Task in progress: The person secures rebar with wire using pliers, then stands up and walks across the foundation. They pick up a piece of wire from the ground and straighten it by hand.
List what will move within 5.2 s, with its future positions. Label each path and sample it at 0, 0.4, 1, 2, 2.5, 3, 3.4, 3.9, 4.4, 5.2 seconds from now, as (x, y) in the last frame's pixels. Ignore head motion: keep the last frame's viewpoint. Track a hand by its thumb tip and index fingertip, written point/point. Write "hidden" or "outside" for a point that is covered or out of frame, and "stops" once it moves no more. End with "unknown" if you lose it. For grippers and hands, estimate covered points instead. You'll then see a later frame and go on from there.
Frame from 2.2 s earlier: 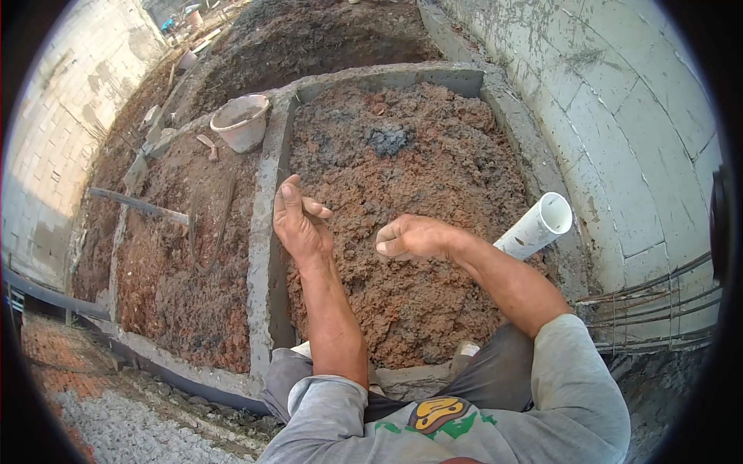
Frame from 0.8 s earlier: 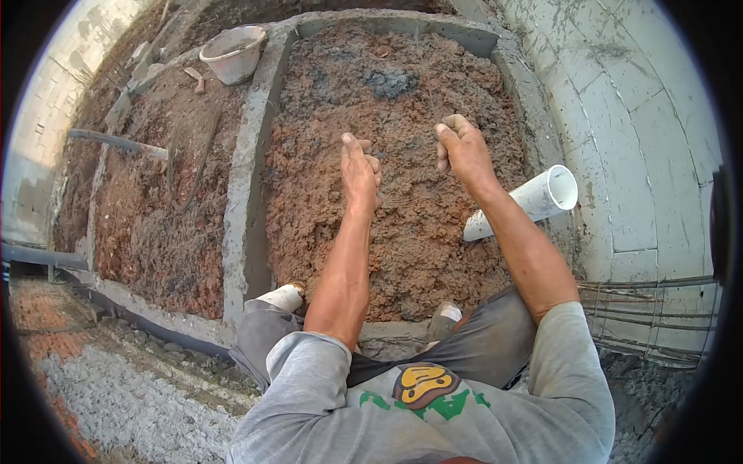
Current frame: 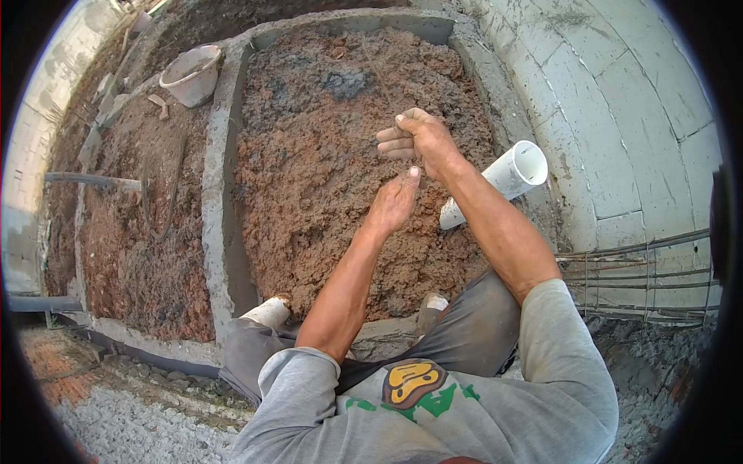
thin metal tie wire: (411, 151) (409, 144) (404, 151) (362, 150) (347, 156) (340, 161) (350, 152) (359, 163) (376, 154) (333, 160)
left hand: (414, 166)/(419, 185) (422, 172)/(414, 213) (406, 163)/(423, 185) (331, 148)/(351, 143) (295, 148)/(324, 137) (282, 151)/(317, 144) (340, 146)/(361, 150) (241, 177)/(261, 172) (343, 146)/(359, 158) (322, 147)/(342, 150)
right hand: (403, 116)/(398, 122) (400, 118)/(394, 123) (390, 122)/(386, 131) (381, 151)/(376, 145) (376, 166)/(369, 162) (374, 169)/(368, 169) (375, 161)/(371, 158) (422, 112)/(412, 113) (400, 117)/(389, 117) (361, 187)/(366, 200)

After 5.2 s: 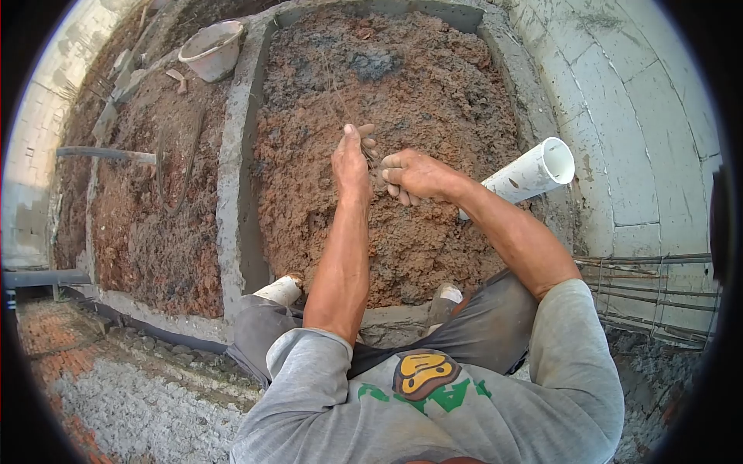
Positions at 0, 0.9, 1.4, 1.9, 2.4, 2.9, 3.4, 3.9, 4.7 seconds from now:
thin metal tie wire: (360, 139) (342, 126) (344, 138) (347, 137) (334, 140) (340, 145) (339, 140) (323, 154) (340, 166)
left hand: (348, 126)/(369, 130) (336, 124)/(356, 127) (320, 130)/(339, 132) (336, 128)/(324, 132) (350, 126)/(351, 145) (337, 116)/(340, 152) (334, 117)/(339, 154) (311, 119)/(330, 146) (330, 129)/(329, 162)
right hand: (387, 169)/(391, 183) (388, 168)/(390, 169) (409, 154)/(409, 151) (406, 157)/(405, 153) (401, 153)/(403, 150) (376, 180)/(379, 193) (392, 138)/(396, 128) (369, 191)/(378, 201) (379, 208)/(387, 214)

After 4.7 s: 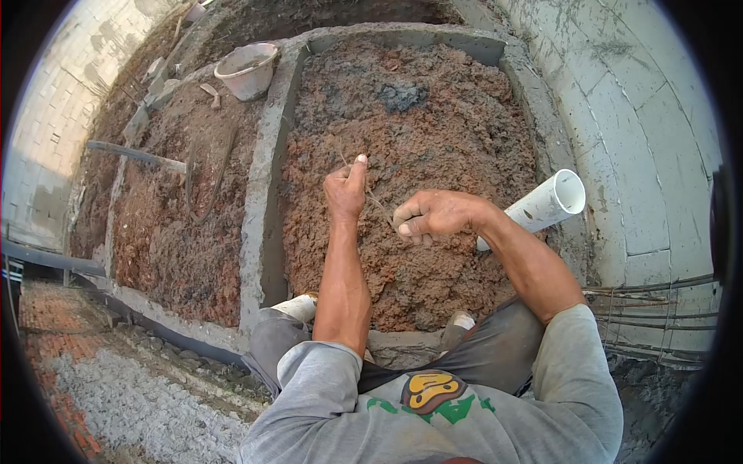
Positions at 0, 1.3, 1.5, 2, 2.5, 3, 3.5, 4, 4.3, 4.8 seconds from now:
thin metal tie wire: (367, 191) (345, 182) (355, 166) (380, 171) (367, 168) (350, 199) (363, 167) (352, 194) (347, 182) (359, 195)
left hand: (359, 157)/(357, 187) (324, 148)/(331, 177) (330, 145)/(334, 175) (356, 145)/(350, 176) (341, 156)/(348, 177) (328, 161)/(336, 179) (332, 154)/(341, 165) (325, 156)/(325, 174) (319, 157)/(324, 179) (343, 179)/(343, 196)
right hand: (401, 232)/(408, 238) (398, 199)/(397, 196) (410, 166)/(414, 165) (435, 182)/(437, 187) (420, 160)/(422, 166) (402, 251)/(417, 253) (422, 150)/(421, 145) (412, 231)/(416, 237) (403, 208)/(403, 218) (394, 209)/(390, 205)

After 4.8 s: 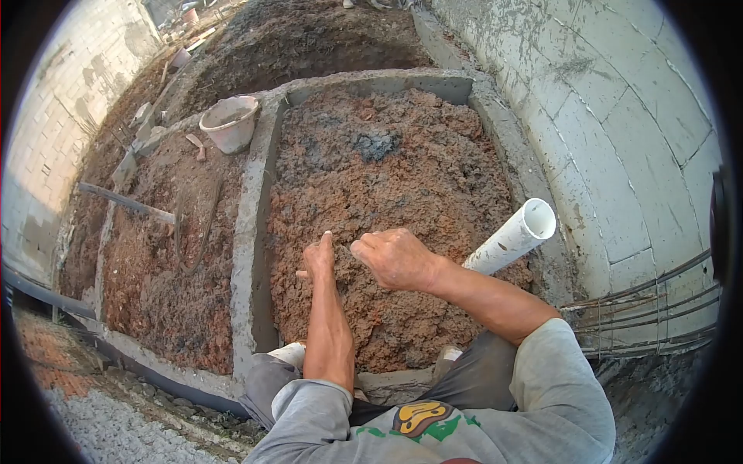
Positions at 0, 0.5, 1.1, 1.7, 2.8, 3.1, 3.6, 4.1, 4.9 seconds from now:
thin metal tie wire: (339, 246) (352, 233) (372, 215) (369, 226) (359, 227) (352, 218) (359, 217) (351, 214) (383, 208)
left hand: (325, 231)/(326, 247) (339, 229)/(345, 240) (352, 226)/(353, 247) (325, 211)/(316, 235) (308, 211)/(307, 243) (302, 210)/(306, 241) (315, 207)/(323, 227) (313, 215)/(323, 233) (341, 218)/(354, 226)
right hand: (371, 258)/(366, 254) (378, 242)/(376, 239) (405, 203)/(402, 201) (431, 218)/(433, 216) (417, 219)/(425, 233) (401, 214)/(406, 209) (409, 217)/(414, 214) (382, 211)/(383, 210) (422, 178)/(427, 177)

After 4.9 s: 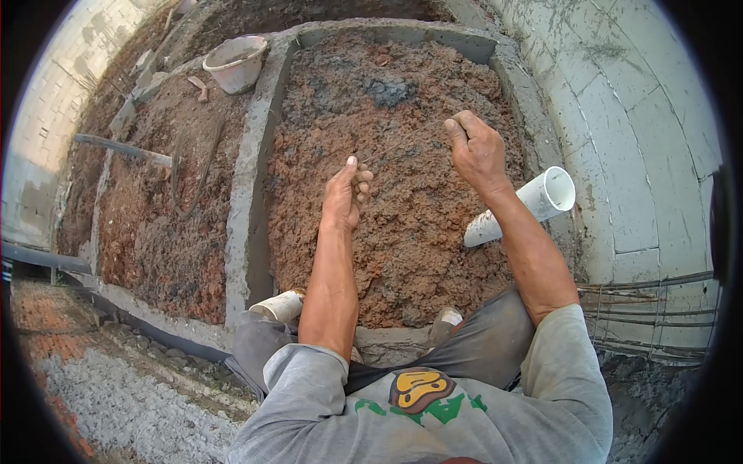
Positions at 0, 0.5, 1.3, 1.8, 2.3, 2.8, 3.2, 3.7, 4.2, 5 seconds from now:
thin metal tie wire: (401, 151) (410, 155) (426, 168) (406, 165) (386, 156) (367, 153) (373, 157) (376, 162) (390, 174) (400, 147)
left hand: (351, 158)/(364, 168) (365, 165)/(364, 176) (395, 191)/(390, 188) (416, 197)/(418, 203) (403, 169)/(408, 166) (388, 163)/(393, 166) (389, 172)/(395, 176) (390, 178)/(395, 181) (391, 164)/(389, 160) (402, 156)/(405, 152)
right hand: (449, 123)/(454, 122) (459, 136)/(468, 142) (462, 138)/(469, 143) (463, 125)/(472, 103) (405, 182)/(407, 191) (404, 193)/(409, 198) (416, 210)/(413, 205) (414, 215)/(407, 202) (411, 192)/(414, 186) (417, 186)/(415, 196)

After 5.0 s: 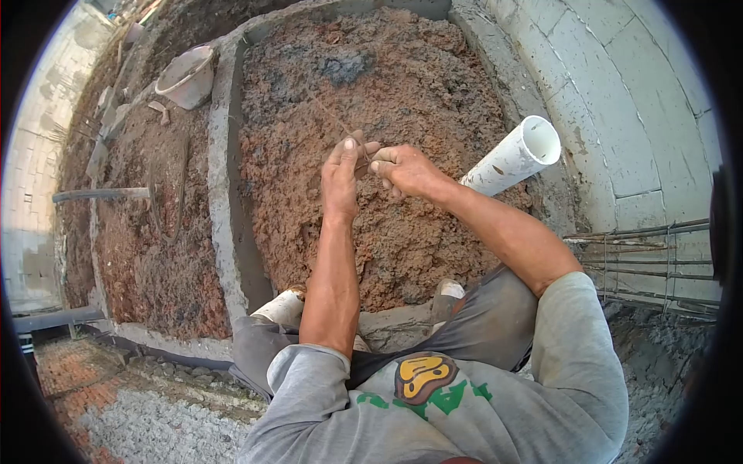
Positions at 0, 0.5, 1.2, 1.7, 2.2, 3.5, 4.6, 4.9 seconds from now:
thin metal tie wire: (348, 130) (365, 155) (382, 134) (422, 188) (377, 173) (345, 159) (345, 177) (331, 214)
left hand: (351, 139)/(357, 132) (351, 149)/(347, 136) (382, 172)/(382, 162) (392, 199)/(393, 189) (366, 180)/(362, 176) (295, 150)/(310, 152) (272, 158)/(292, 159) (273, 159)/(294, 165)
right hand: (376, 167)/(377, 177) (394, 171)/(387, 168) (402, 140)/(408, 137) (430, 157)/(432, 154) (386, 169)/(383, 142) (373, 167)/(374, 159) (372, 166)/(384, 170) (343, 248)/(361, 243)

